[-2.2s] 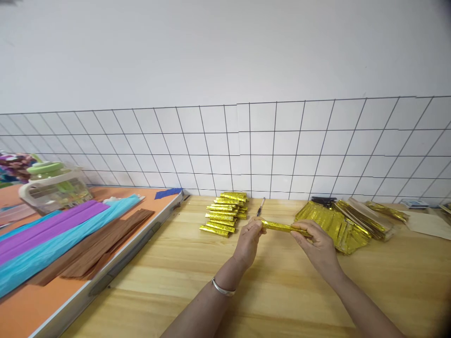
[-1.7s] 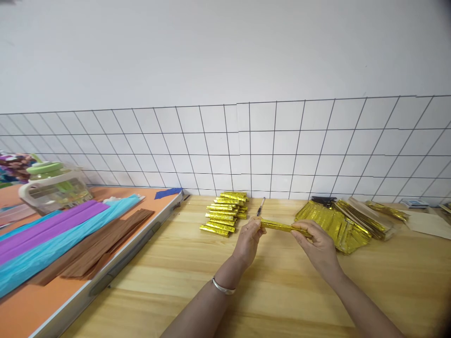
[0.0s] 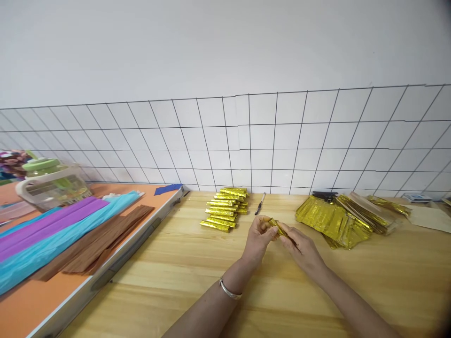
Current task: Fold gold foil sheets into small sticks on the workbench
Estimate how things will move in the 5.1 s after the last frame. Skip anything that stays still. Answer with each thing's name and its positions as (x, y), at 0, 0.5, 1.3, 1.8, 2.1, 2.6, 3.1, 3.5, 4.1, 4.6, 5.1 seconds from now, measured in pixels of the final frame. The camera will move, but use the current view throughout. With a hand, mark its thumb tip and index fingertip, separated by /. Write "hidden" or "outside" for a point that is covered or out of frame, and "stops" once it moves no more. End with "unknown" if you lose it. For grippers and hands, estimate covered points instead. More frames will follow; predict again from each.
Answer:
folded gold foil strip: (284, 235) (286, 240) (287, 245) (288, 246) (285, 242) (285, 244) (286, 247) (286, 249) (283, 243) (281, 241) (281, 236)
left hand: (278, 228)/(271, 222) (277, 226)/(272, 223) (280, 228)/(275, 225) (276, 227)/(276, 229) (277, 227)/(275, 231) (277, 227)/(276, 232) (278, 231)/(278, 232) (277, 233)/(276, 231) (278, 230)/(275, 233) (277, 231)/(273, 234) (276, 229)/(274, 230)
right hand: (284, 239)/(278, 222) (286, 236)/(280, 225) (286, 236)/(279, 227) (286, 237)/(279, 227) (285, 238)/(279, 230) (286, 238)/(280, 231) (286, 238)/(280, 234) (286, 238)/(279, 231) (285, 240)/(278, 233) (285, 239)/(278, 231) (285, 238)/(278, 229)

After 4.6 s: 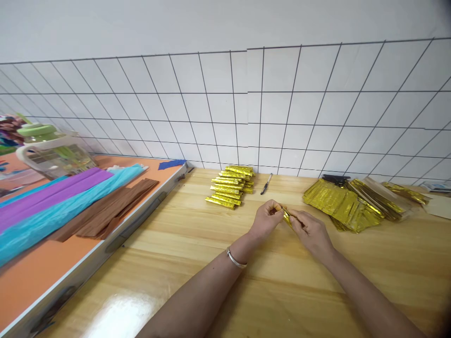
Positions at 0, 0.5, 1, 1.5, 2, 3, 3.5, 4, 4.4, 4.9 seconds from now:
folded gold foil strip: (290, 222) (290, 217) (291, 215) (291, 215) (289, 213) (299, 205) (296, 205) stops
left hand: (287, 212)/(282, 214) (286, 209)/(283, 211) (288, 214)/(288, 204) (288, 216)/(288, 204) (279, 205)/(280, 202) (282, 207)/(282, 204) stops
right hand: (294, 220)/(286, 211) (293, 219)/(287, 210) (293, 219)/(288, 209) (294, 220)/(288, 209) (295, 219)/(288, 208) (310, 208)/(319, 194) (316, 206)/(314, 202) stops

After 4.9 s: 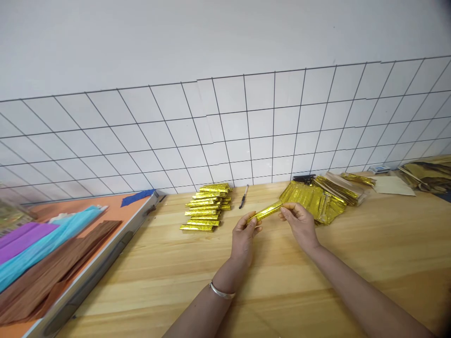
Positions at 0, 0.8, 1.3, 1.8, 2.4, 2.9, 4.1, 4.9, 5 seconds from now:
left hand: (256, 220)/(255, 213) (256, 220)/(254, 214) (265, 225)/(264, 220) (266, 222)/(263, 220) (262, 222)/(265, 217) (260, 223)/(266, 215) (261, 225)/(266, 219) (263, 228)/(268, 223) (263, 228)/(268, 224)
right hand: (284, 210)/(283, 207) (282, 212)/(280, 211) (283, 209)/(282, 207) (273, 219)/(273, 219) (273, 220)/(272, 217) (274, 218)/(270, 217) (273, 222)/(270, 223) stops

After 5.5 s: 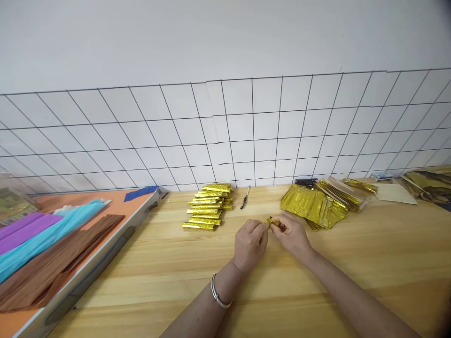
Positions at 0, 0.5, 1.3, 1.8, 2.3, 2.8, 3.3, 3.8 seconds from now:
folded gold foil strip: (269, 223) (272, 224) (269, 261) (268, 265) (257, 268) (258, 250) (279, 250) (277, 244)
left hand: (265, 230)/(270, 227) (269, 229)/(274, 224) (272, 238)/(268, 240) (267, 232)/(266, 236) (266, 232)/(264, 236) (273, 231)/(277, 233) (280, 259)/(284, 242) (277, 252)/(282, 237)
right hand: (274, 226)/(272, 225) (280, 227)/(276, 229) (279, 236)/(277, 239) (276, 237)/(270, 236) (273, 239)/(271, 241) (277, 232)/(278, 233) (289, 246)/(291, 246) (287, 241)/(286, 242)

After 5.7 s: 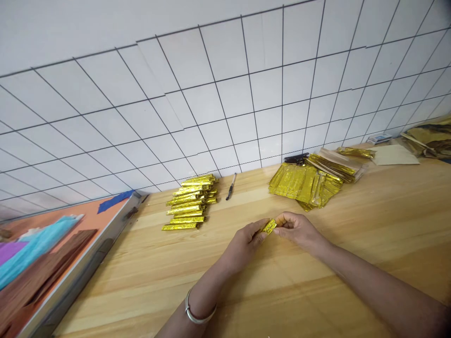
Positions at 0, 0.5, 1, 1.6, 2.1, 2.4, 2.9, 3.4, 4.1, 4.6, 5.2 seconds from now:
folded gold foil strip: (266, 229) (265, 230) (265, 232) (264, 229) (264, 230) (264, 230) (265, 231) (266, 232) (256, 230) (258, 230) (262, 232)
left hand: (267, 233)/(274, 220) (262, 240)/(270, 220) (261, 237)/(269, 225) (257, 234)/(262, 228) (258, 234)/(261, 231) (258, 234)/(260, 231) (259, 235)/(263, 233) (261, 236)/(263, 236) (237, 235)/(236, 223) (247, 232)/(246, 228) (254, 233)/(256, 230)

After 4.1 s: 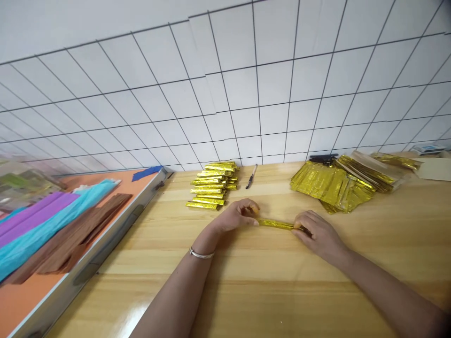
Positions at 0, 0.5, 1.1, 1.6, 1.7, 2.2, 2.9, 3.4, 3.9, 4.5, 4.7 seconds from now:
left hand: (258, 224)/(257, 213) (268, 223)/(266, 219) (274, 225)/(277, 223) (274, 229)/(281, 229) (273, 230)/(281, 228) (270, 226)/(273, 221) (269, 227)/(274, 225) (272, 230)/(278, 230) (278, 234)/(284, 227) (274, 225)/(281, 225) (273, 227)/(280, 227)
right hand: (298, 229)/(298, 231) (296, 228)/(290, 225) (296, 228)/(291, 227) (295, 229)/(292, 229) (296, 229)/(292, 229) (297, 228)/(294, 228) (298, 228)/(292, 227) stops

